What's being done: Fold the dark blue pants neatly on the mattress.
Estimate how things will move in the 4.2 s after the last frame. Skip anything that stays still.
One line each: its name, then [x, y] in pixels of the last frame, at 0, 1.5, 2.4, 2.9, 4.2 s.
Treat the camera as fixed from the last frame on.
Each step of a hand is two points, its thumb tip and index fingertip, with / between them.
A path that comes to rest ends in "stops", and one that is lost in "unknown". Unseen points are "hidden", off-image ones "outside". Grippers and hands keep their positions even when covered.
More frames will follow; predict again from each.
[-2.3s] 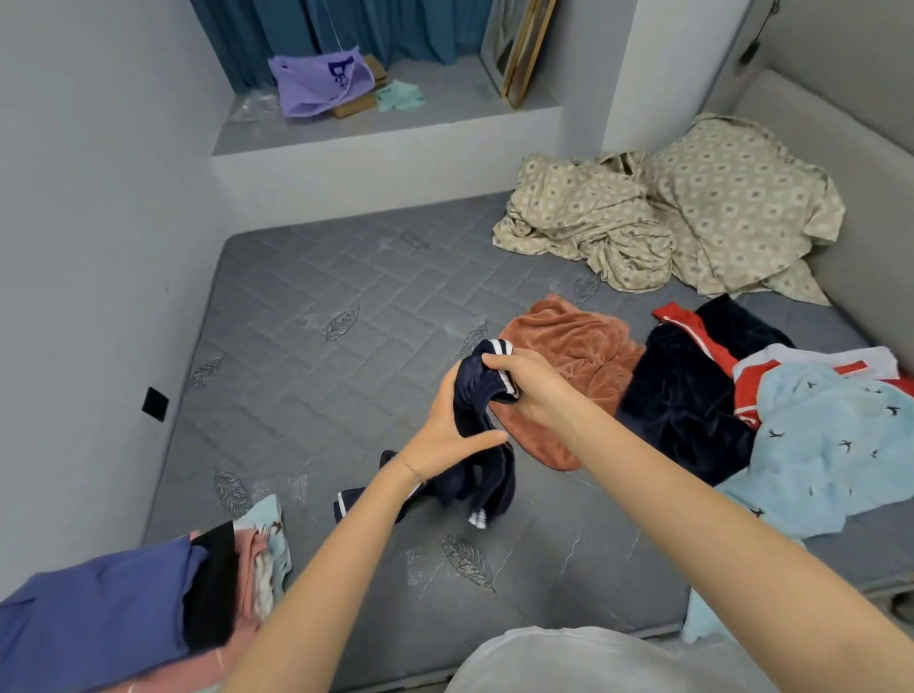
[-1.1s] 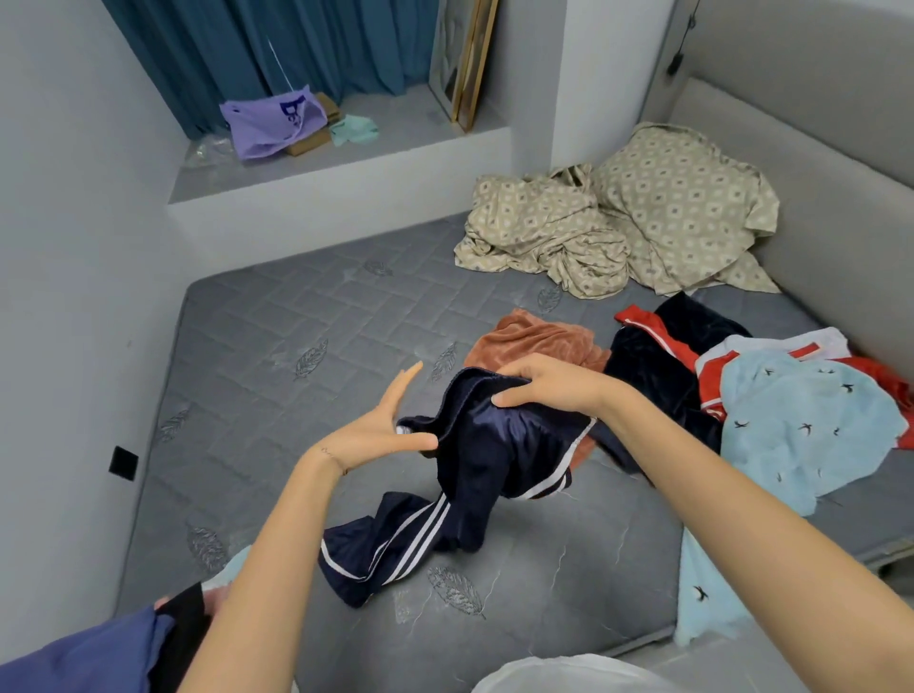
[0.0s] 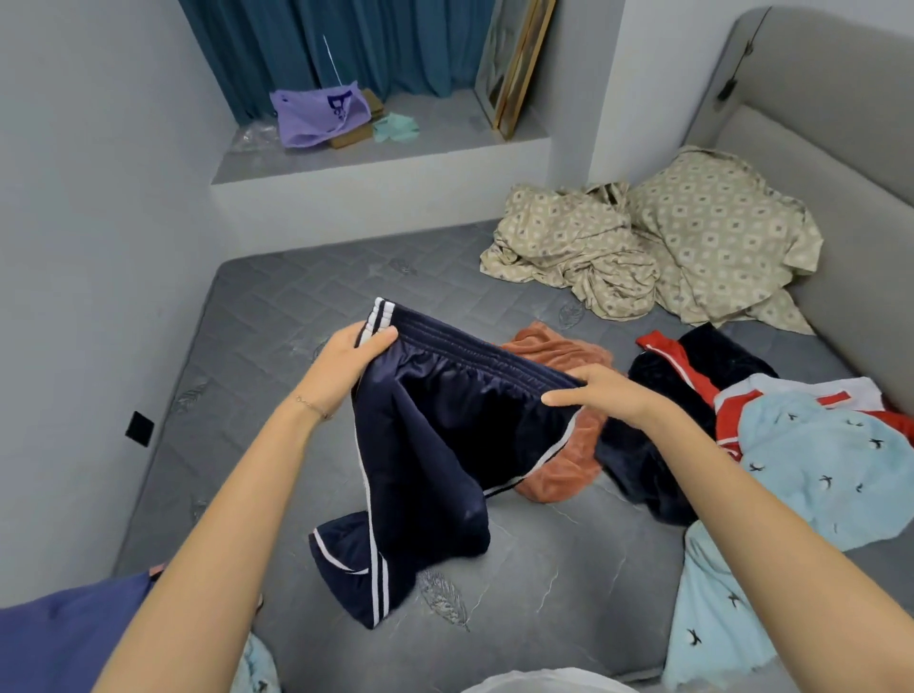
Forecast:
dark blue pants with white stripes: [428, 464] [373, 329] [331, 372] [349, 405] [549, 503]
left hand: [393, 328]/[401, 339] [252, 173]/[291, 173] [288, 215]/[315, 206] [321, 372]/[327, 399] [465, 505]/[457, 486]
right hand: [539, 401]/[534, 399] [437, 158]/[417, 177] [348, 242]/[333, 217] [368, 242]/[354, 247] [586, 476]/[587, 455]

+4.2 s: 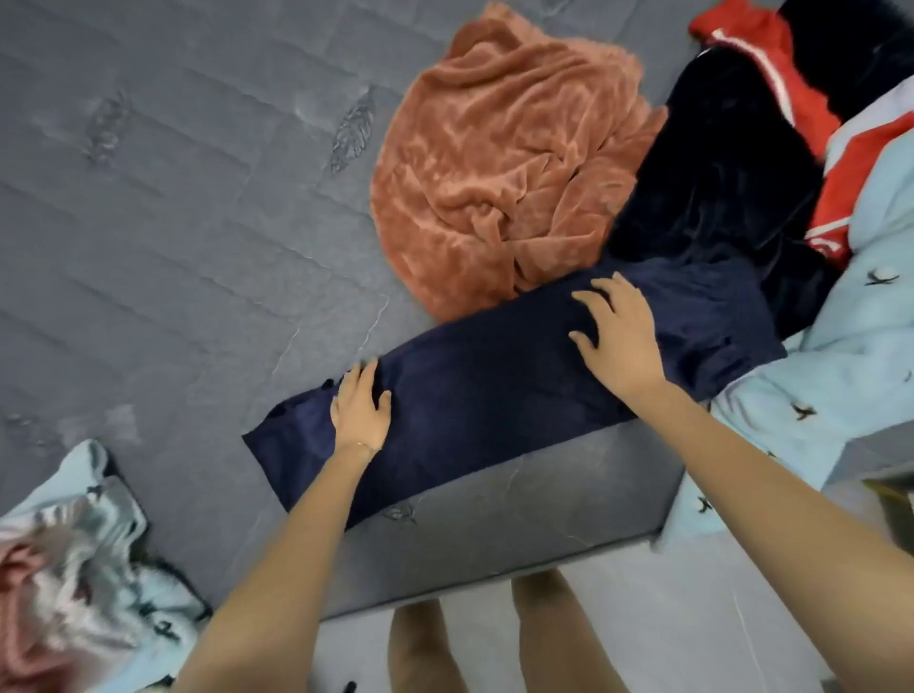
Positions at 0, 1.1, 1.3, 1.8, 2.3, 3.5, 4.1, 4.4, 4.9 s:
dark blue pants with white stripes: [514, 379] [455, 415] [452, 415] [445, 419] [414, 425] [397, 411] [382, 419] [377, 425] [355, 403]
left hand: [384, 390]/[370, 359] [193, 466]/[159, 476] [228, 479]/[216, 421] [340, 421]/[337, 402] [264, 416]/[280, 423] [130, 431]/[134, 431] [131, 432]/[124, 416] [142, 431]/[144, 423] [120, 419]/[122, 438]
right hand: [577, 334]/[581, 295] [411, 444]/[412, 440] [422, 453]/[417, 450] [342, 465]/[361, 424] [307, 444]/[297, 421] [336, 442]/[350, 425] [338, 382]/[349, 361] [385, 402]/[361, 358] [342, 329]/[352, 326]

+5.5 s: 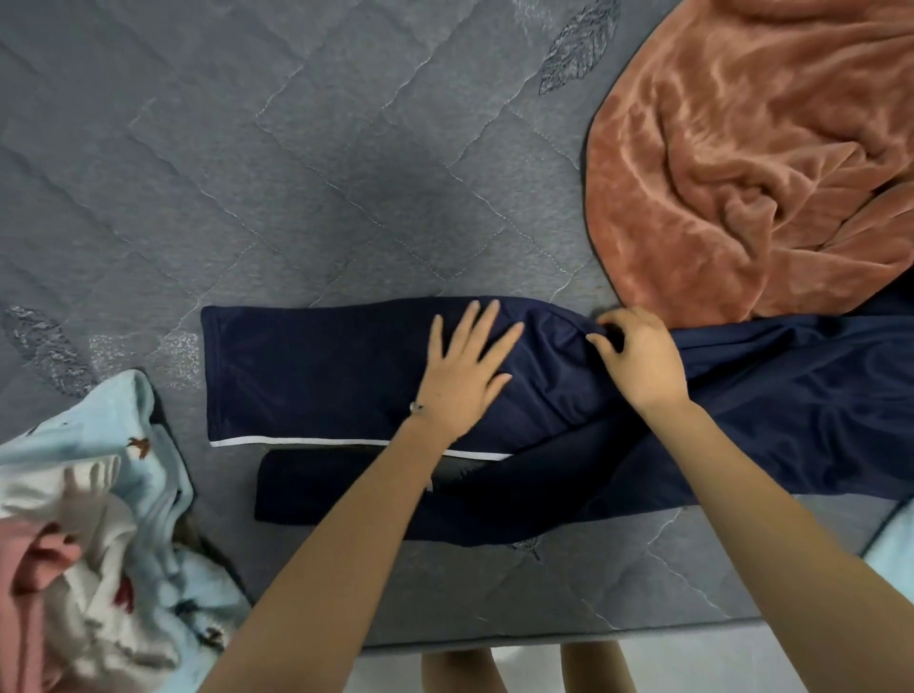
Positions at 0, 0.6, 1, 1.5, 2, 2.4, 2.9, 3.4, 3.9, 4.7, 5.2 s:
dark blue pants with white stripes: [571, 407] [603, 411] [594, 405] [588, 423] [555, 409] [537, 392] [537, 389] [697, 413] [729, 413] [631, 422] [446, 390]
left hand: [504, 374]/[511, 325] [540, 401]/[529, 385] [516, 547]/[505, 493] [371, 436]/[373, 420] [266, 370]/[243, 392] [275, 318]/[246, 338] [386, 341]/[407, 303] [684, 368]/[694, 321] [870, 380]/[902, 349] [710, 341]/[721, 353] [359, 366]/[349, 340]
right hand: [594, 336]/[602, 326] [620, 336]/[620, 313] [599, 512]/[568, 454] [606, 372]/[605, 375] [581, 316]/[602, 323] [583, 297]/[603, 302] [573, 321]/[600, 294] [771, 368]/[820, 301] outside [737, 343]/[756, 329] [460, 379]/[478, 330]

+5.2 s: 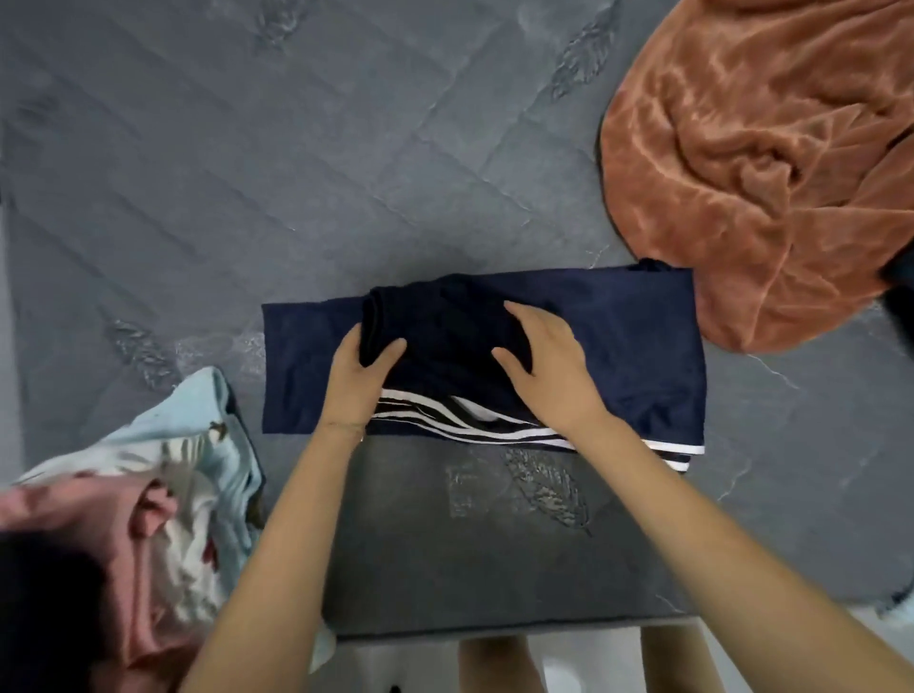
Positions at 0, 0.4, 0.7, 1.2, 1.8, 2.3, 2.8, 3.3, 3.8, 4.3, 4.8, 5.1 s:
dark blue pants with white stripes: [486, 357] [442, 362] [458, 361] [619, 358] [697, 359] [697, 357] [613, 364] [544, 361] [536, 361] [539, 373] [521, 383] [503, 391]
left hand: [406, 338]/[396, 316] [289, 351]/[274, 361] [308, 357]/[267, 363] [440, 362]/[426, 354] [657, 373]/[653, 322] [742, 358]/[732, 341] [573, 367]/[556, 355] [471, 369]/[466, 357] [473, 373]/[444, 371] [478, 371]/[453, 357] [467, 338]/[421, 303] [469, 426]/[442, 442]
right hand: [498, 346]/[512, 303] [522, 363]/[539, 307] [581, 335]/[625, 326] [755, 317]/[774, 317] [864, 326]/[839, 327] [820, 327]/[825, 300] [570, 385]/[549, 340] [549, 395]/[541, 343] [572, 357]/[590, 309] [590, 351]/[587, 340] [584, 377]/[613, 327] [534, 364]/[554, 336]

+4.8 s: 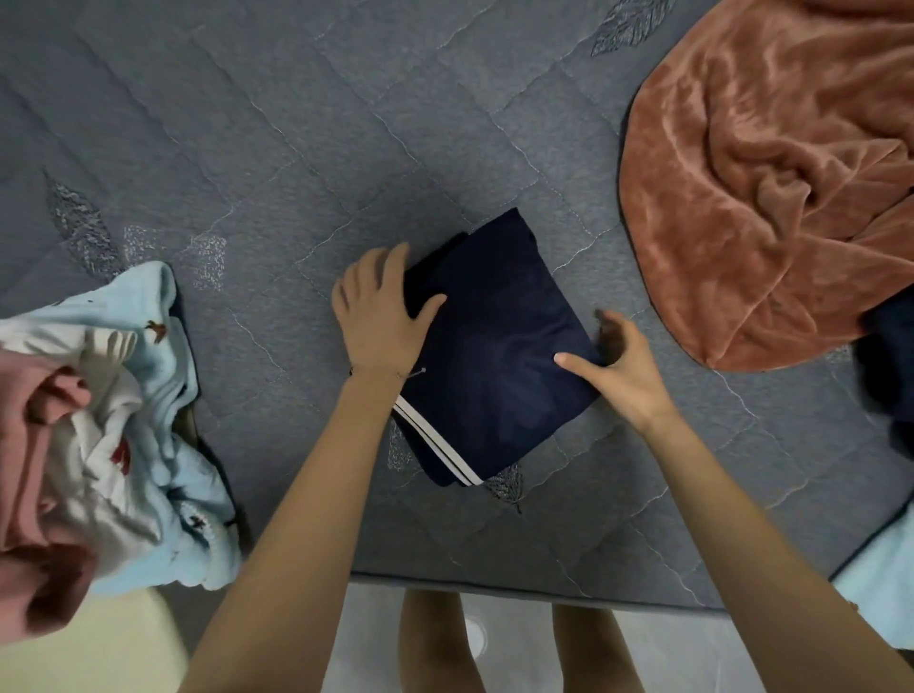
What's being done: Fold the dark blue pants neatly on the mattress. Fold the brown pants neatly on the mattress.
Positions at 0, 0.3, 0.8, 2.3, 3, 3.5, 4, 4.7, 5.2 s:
dark blue pants with white stripes: [488, 350] [469, 353] [482, 387] [342, 465] [365, 481] stops
left hand: [444, 291]/[403, 242] [426, 382]/[396, 394] [447, 397]/[450, 394] [281, 440]/[282, 436] [380, 490]/[356, 421] [794, 634]/[760, 530] outside outside outside/[899, 251]
right hand: [553, 357]/[595, 315] [506, 333]/[533, 310] [511, 361]/[502, 355] [384, 468]/[391, 470] [436, 511]/[507, 444] [844, 667]/[909, 598] outside outside outside

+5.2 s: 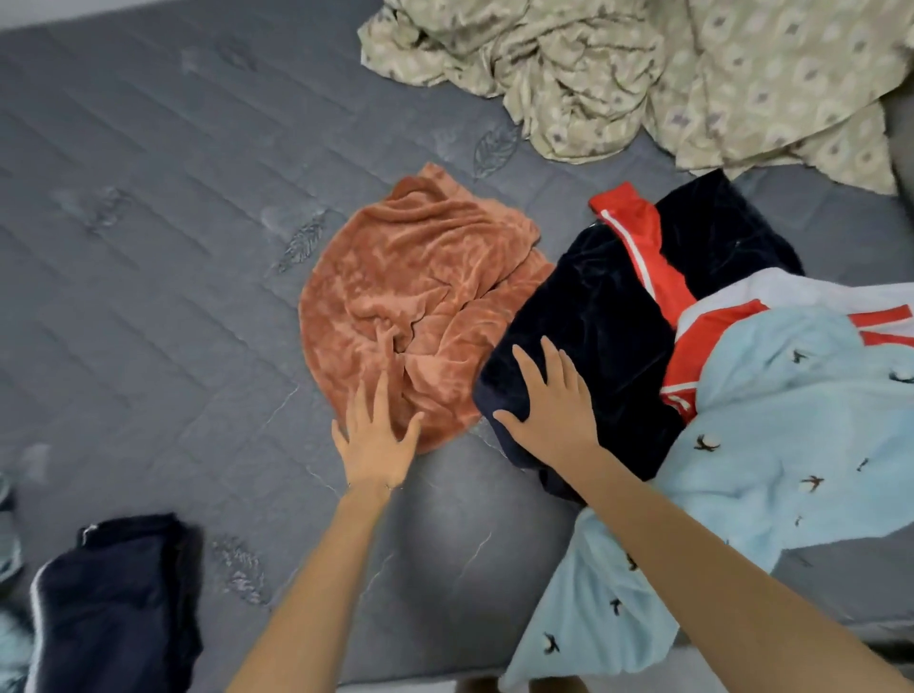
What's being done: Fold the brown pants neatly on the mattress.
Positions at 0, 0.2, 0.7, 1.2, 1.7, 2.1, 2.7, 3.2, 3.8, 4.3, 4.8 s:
brown fleece pants: [417, 303] [417, 303] [421, 311] [362, 384] [69, 439] outside [211, 529] [261, 402] [346, 552] [425, 485] [419, 477]
left hand: [417, 412]/[381, 374] [408, 406]/[364, 380] [323, 388]/[327, 402] [134, 279]/[153, 312] unknown
right hand: [496, 407]/[519, 343] [455, 388]/[466, 328] [429, 393]/[440, 386] [257, 378]/[326, 381] unknown

